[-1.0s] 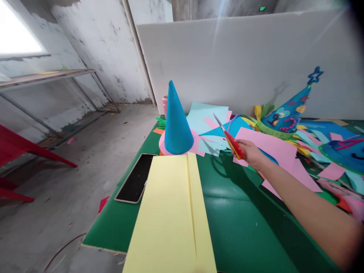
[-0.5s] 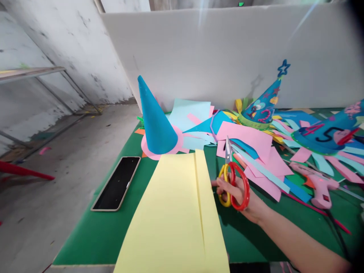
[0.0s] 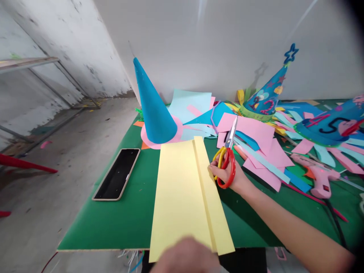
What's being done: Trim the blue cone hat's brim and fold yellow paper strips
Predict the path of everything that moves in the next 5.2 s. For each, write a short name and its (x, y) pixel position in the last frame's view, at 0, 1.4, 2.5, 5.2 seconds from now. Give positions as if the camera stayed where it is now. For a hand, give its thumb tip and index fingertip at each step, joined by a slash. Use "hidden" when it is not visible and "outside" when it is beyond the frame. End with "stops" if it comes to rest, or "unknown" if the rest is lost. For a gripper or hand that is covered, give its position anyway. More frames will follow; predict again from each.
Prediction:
red and yellow scissors: (226, 155) (246, 152) (239, 157) (239, 157)
left hand: (212, 232)/(214, 216) (219, 206)/(210, 165) (195, 169)/(197, 157) (205, 149)/(201, 137)
right hand: (211, 166)/(217, 162) (235, 157)/(239, 155) (212, 242)/(214, 206) unknown

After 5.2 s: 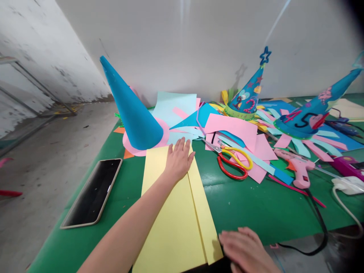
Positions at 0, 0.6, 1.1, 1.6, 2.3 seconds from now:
yellow paper sheet: (175, 203) (176, 196) (185, 178) (185, 139) (175, 162)
left hand: (193, 153)/(189, 141) (173, 142)/(172, 140) (137, 160)/(141, 152) (138, 200)/(169, 184) (198, 183)/(195, 183)

